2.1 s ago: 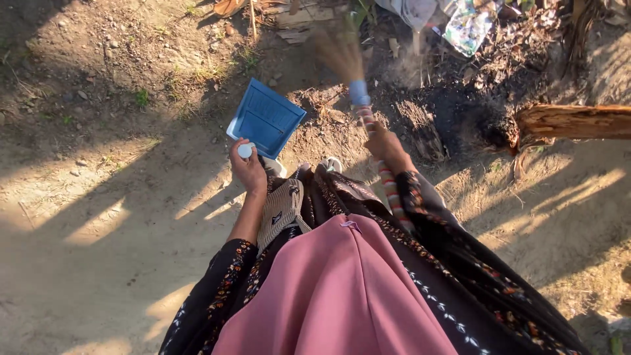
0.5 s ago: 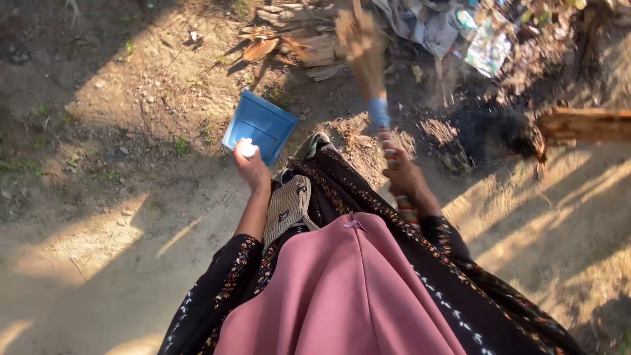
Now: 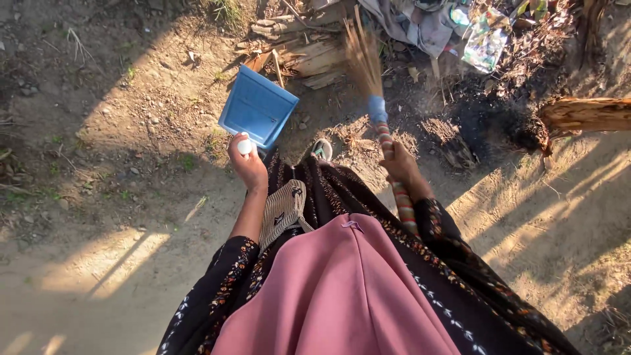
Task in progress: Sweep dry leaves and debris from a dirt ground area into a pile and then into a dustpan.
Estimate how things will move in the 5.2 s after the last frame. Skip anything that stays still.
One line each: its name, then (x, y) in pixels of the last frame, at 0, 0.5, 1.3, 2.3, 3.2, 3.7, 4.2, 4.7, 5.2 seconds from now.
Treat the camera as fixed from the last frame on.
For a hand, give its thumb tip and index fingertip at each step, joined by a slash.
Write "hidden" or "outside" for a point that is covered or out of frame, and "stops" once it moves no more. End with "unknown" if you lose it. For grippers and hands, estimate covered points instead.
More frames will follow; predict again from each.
blue long-handled dustpan: (258, 107) (233, 108) (229, 96) (269, 103) (350, 110) (366, 107) (359, 103) (367, 101) (362, 109)
straw broom with striped handle: (377, 109) (317, 106) (341, 99) (338, 131) (385, 165) (384, 161) (404, 156) (418, 156) (401, 158)
left hand: (254, 143)/(244, 136) (234, 128)/(224, 118) (218, 118)/(213, 109) (256, 114)/(252, 103) (338, 113)/(339, 100) (339, 112)/(340, 102) (340, 107)/(344, 97) (341, 106)/(342, 96) (338, 114)/(340, 103)
right hand: (379, 161)/(388, 145) (321, 148)/(325, 140) (331, 147)/(342, 139) (327, 170)/(340, 157) (373, 219)/(386, 201) (360, 195)/(364, 194) (380, 185)/(386, 183) (392, 180)/(395, 177) (380, 192)/(391, 183)

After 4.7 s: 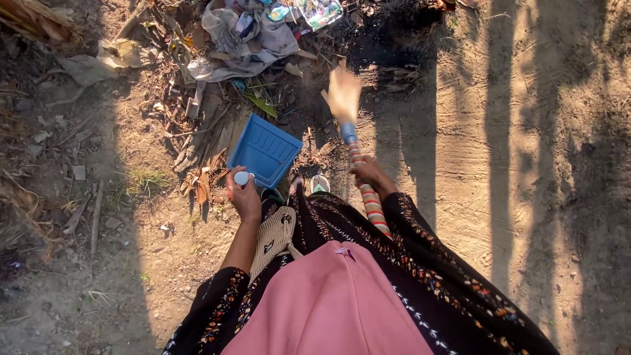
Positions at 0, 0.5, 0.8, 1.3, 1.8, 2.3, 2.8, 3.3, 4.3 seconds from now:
blue long-handled dustpan: (264, 151) (269, 157) (270, 160) (276, 156) (292, 148) (299, 121) (306, 78) (314, 32) (365, 1)
straw broom with striped handle: (348, 132) (336, 151) (326, 136) (345, 133) (338, 129) (371, 118) (388, 74) (384, 25) outside
left hand: (252, 174)/(245, 168) (258, 179)/(251, 172) (259, 182)/(250, 176) (264, 176)/(258, 171) (271, 167)/(264, 161) (284, 146)/(276, 139) (293, 102)/(287, 93) (308, 47)/(304, 38) (355, 11)/outside
right hand: (350, 170)/(352, 162) (347, 190)/(352, 172) (351, 193)/(354, 168) (362, 194)/(369, 171) (350, 179)/(356, 157) (372, 159)/(378, 145) (391, 132)/(403, 111) (397, 93)/(408, 69) (450, 49)/(444, 26)

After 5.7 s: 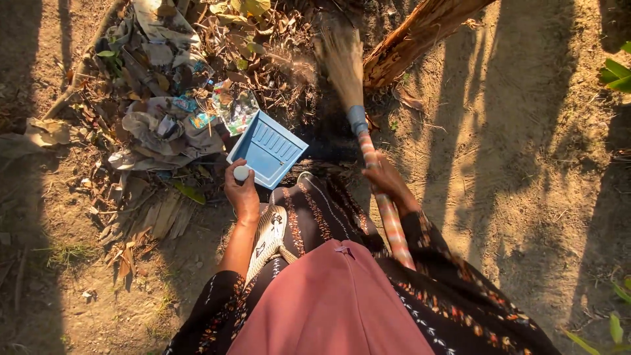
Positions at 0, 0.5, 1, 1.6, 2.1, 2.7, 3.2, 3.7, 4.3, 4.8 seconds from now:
blue long-handled dustpan: (267, 149) (269, 144) (271, 135) (255, 174) (234, 190) (231, 192) (237, 188) (269, 164) (278, 156) (246, 186)
straw broom with striped handle: (357, 119) (316, 128) (321, 152) (299, 184) (283, 202) (296, 220) (296, 198) (323, 136) (320, 165) (293, 191)
left hand: (252, 170)/(245, 162) (256, 169)/(248, 161) (264, 161)/(257, 154) (245, 182)/(238, 174) (231, 201)/(225, 194) (232, 202)/(228, 195) (233, 194)/(227, 186) (247, 176)/(241, 168) (263, 171)/(257, 163) (236, 203)/(233, 196)
right hand: (362, 173)/(368, 155) (344, 199)/(349, 164) (341, 215)/(346, 189) (321, 256)/(330, 223) (299, 273)/(307, 245) (303, 293)/(318, 262) (306, 278)/(320, 243) (334, 189)/(344, 166) (338, 224)/(343, 200) (301, 247)/(309, 228)

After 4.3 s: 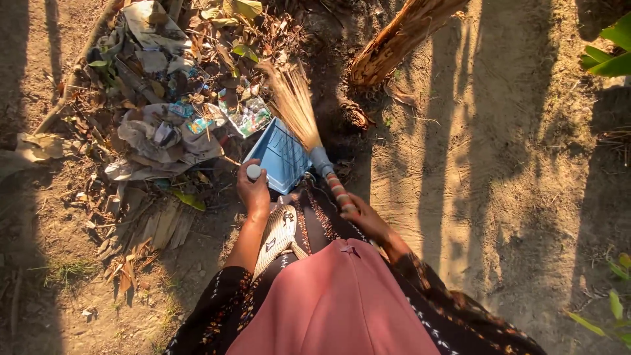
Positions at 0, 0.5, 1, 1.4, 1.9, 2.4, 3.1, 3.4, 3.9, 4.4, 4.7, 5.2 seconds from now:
blue long-handled dustpan: (279, 155) (249, 187) (235, 219) (278, 220) (378, 229) (448, 225) (506, 123) (515, 86) (547, 28) (526, 16) outside outside
straw broom with striped handle: (320, 161) (295, 189) (284, 219) (314, 228) (432, 245) (480, 230) (551, 145) (556, 110) (578, 57) (568, 26) (520, 19) (511, 14)
left hand: (265, 170)/(258, 163) (241, 205)/(236, 197) (238, 227)/(235, 220) (282, 225)/(280, 217) (375, 235)/(376, 228) (442, 224)/(443, 216) (500, 132)/(503, 120) (515, 88)/(515, 81) (533, 53)/(531, 44) (521, 29)/(521, 20) (508, 4)/outside outside
right hand: (343, 217)/(346, 194) (308, 244)/(314, 224) (290, 274)/(299, 252) (315, 301)/(331, 273) (412, 319)/(426, 292) (455, 299)/(467, 275) (531, 201)/(536, 188) (549, 160)/(552, 149) (575, 93)/(572, 83) (579, 70)/(574, 54) (535, 55)/(530, 40) (526, 51)/(522, 45)

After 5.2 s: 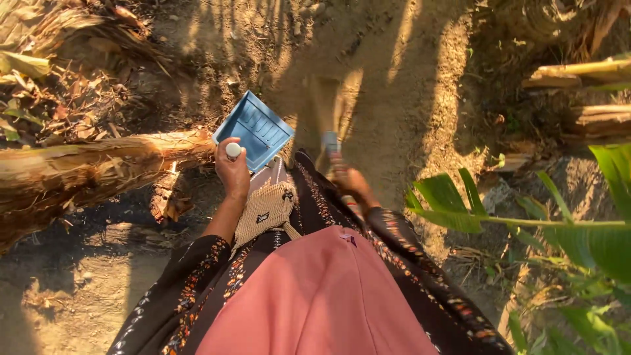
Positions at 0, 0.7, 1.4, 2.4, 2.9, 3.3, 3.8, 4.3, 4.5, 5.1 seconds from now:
blue long-handled dustpan: (253, 131) (249, 109) (235, 65) (192, 51) (180, 33) (166, 9) (149, 19) (111, 39) (110, 44) (117, 56)
straw broom with striped handle: (330, 143) (298, 92) (282, 55) outside outside outside outside outside outside outside
left hand: (244, 149)/(238, 140) (247, 128)/(235, 122) (233, 96)/(220, 89) (196, 78)/(181, 70) (189, 55)/(172, 52) (188, 42)/(174, 44) (156, 45)/(142, 47) (133, 59)/(118, 60) (132, 61)/(119, 62) (132, 65)/(120, 67)
right hand: (335, 186)/(335, 178) (330, 128)/(329, 123) (321, 86)/(316, 76) (313, 32)/(312, 16) outside (273, 5)/outside outside outside outside outside

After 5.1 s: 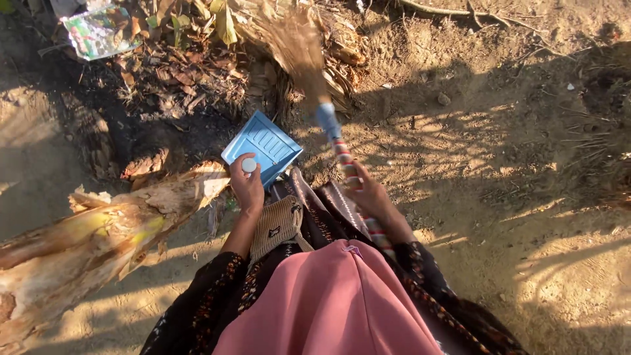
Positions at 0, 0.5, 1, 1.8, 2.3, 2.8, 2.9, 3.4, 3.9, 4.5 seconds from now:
blue long-handled dustpan: (261, 150) (263, 142) (280, 131) (298, 169) (294, 160) (299, 159) (296, 157) (294, 161) (294, 158) (300, 149)
straw broom with striped handle: (328, 120) (304, 76) (319, 55) (321, 63) (333, 53) (325, 82) (321, 68) (308, 86) (340, 95) (338, 86)
left hand: (260, 162)/(254, 154) (259, 163)/(252, 157) (289, 162)/(279, 161) (308, 183)/(299, 184) (311, 171)/(302, 171) (309, 169)/(302, 167) (308, 170)/(300, 169) (303, 174)/(295, 172) (301, 165)/(293, 164) (304, 162)/(296, 161)
right hand: (344, 191)/(353, 160) (335, 140)/(336, 110) (371, 107)/(359, 77) (389, 89)/(366, 59) (388, 78)/(371, 57) (375, 99)/(355, 83) (381, 90)/(359, 67) (357, 99)/(341, 87) (385, 106)/(368, 94) (387, 104)/(367, 85)

